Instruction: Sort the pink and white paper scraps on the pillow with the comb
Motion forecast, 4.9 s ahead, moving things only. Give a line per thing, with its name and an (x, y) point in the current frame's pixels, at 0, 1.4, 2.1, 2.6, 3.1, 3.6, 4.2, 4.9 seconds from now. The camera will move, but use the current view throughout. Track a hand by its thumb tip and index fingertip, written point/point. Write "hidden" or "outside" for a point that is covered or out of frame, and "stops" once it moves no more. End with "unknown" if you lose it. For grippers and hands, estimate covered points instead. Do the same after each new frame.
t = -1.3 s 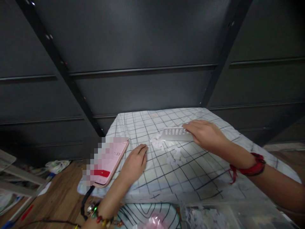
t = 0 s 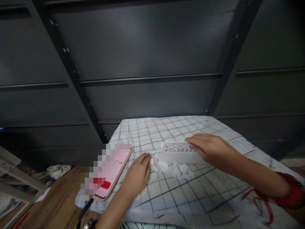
white slotted plastic comb: (180, 153) (186, 155) (194, 175) (196, 193) (198, 215) (194, 144) (197, 148) (197, 156)
pile of white paper scraps: (183, 172) (183, 172) (183, 172) (183, 172) (183, 172) (183, 172) (183, 172) (190, 173)
right hand: (192, 144)/(186, 148) (215, 147)/(202, 152) (219, 167)/(228, 184) unknown

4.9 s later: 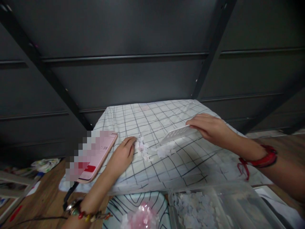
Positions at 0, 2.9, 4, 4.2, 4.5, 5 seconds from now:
white slotted plastic comb: (176, 135) (197, 150) (170, 139) (171, 138) (169, 144) (172, 143)
pile of white paper scraps: (166, 149) (172, 157) stops
right hand: (193, 125)/(186, 128) (228, 153)/(217, 150) (187, 127)/(179, 132) (190, 125)/(181, 130) (185, 130)/(179, 136) (189, 129)/(183, 135)

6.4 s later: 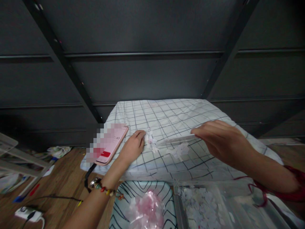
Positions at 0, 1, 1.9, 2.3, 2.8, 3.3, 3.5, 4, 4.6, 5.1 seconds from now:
white slotted plastic comb: (176, 139) (174, 153) (177, 157) (178, 165) (175, 142) (182, 142) (186, 141) (175, 140) (212, 161) (200, 132)
pile of white paper scraps: (180, 151) (180, 151) (180, 151) (180, 151) (177, 151) (177, 152) (176, 152) (177, 151) (199, 174) (201, 207)
right hand: (205, 135)/(192, 137) (197, 145)/(182, 151) (209, 153)/(189, 159) (212, 161)/(189, 168) (193, 129)/(185, 135) (202, 128)/(194, 134) (209, 127)/(201, 132) (194, 128)/(187, 133) (234, 145)/(223, 150) (223, 125)/(209, 126)

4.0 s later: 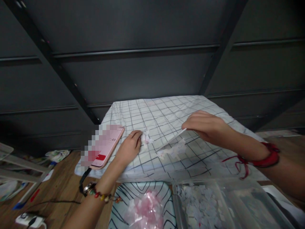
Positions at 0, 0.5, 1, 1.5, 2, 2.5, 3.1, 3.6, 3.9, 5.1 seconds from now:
white slotted plastic comb: (172, 140) (209, 160) (197, 130) (166, 126) (215, 142) (264, 191) (231, 173) (169, 125) (164, 136) (174, 168)
pile of white paper scraps: (174, 150) (198, 172) (200, 204) stops
left hand: (139, 139)/(144, 133) (139, 137)/(144, 133) (136, 135)/(141, 131) (131, 137)/(137, 131) (141, 142)/(148, 136) (139, 148)/(149, 142) (139, 149)/(148, 143) (130, 144)/(134, 135) (131, 146)/(136, 138) (130, 147)/(136, 139)
right hand: (190, 126)/(183, 132) (231, 142)/(220, 148) (219, 121)/(205, 124) (182, 119)/(174, 123) (245, 140)/(233, 140) outside/(282, 186) (273, 175)/(251, 171) (182, 117)/(175, 119) (180, 124)/(171, 128) (203, 155)/(186, 160)

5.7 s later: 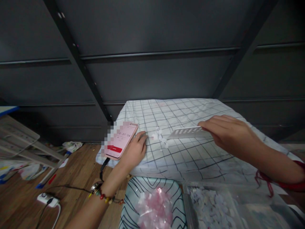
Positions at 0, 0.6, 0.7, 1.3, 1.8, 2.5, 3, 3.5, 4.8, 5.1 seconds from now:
white slotted plastic comb: (189, 133) (184, 128) (183, 128) (183, 133) (196, 131) (188, 137) (182, 134) (172, 135) (181, 131) (180, 131)
pile of mixed pink and white paper scraps: (160, 137) (161, 138) (161, 138) (163, 138) (165, 139) (164, 140) (164, 141) (164, 141) (166, 140) (166, 140)
right hand: (210, 129)/(196, 129) (199, 122)/(189, 123) (199, 122)/(189, 123) (203, 125)/(193, 128) (216, 124)/(205, 125) (211, 125)/(200, 128) (201, 126)/(190, 128) (195, 126)/(184, 130) (201, 124)/(189, 125) (198, 124)/(187, 126)

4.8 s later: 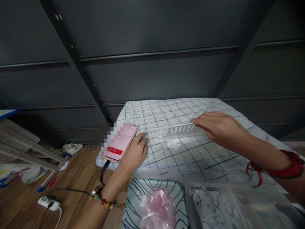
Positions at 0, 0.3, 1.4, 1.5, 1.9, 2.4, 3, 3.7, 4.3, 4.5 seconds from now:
white slotted plastic comb: (183, 131) (181, 132) (193, 133) (194, 132) (178, 129) (187, 128) (190, 131) (185, 132) (180, 134) (184, 134)
right hand: (203, 124)/(190, 126) (200, 124)/(188, 126) (212, 125)/(201, 128) (213, 124)/(202, 126) (197, 122)/(186, 124) (204, 121)/(194, 123) (212, 125)/(200, 126) (207, 124)/(194, 127) (200, 125)/(191, 131) (204, 126)/(194, 131)

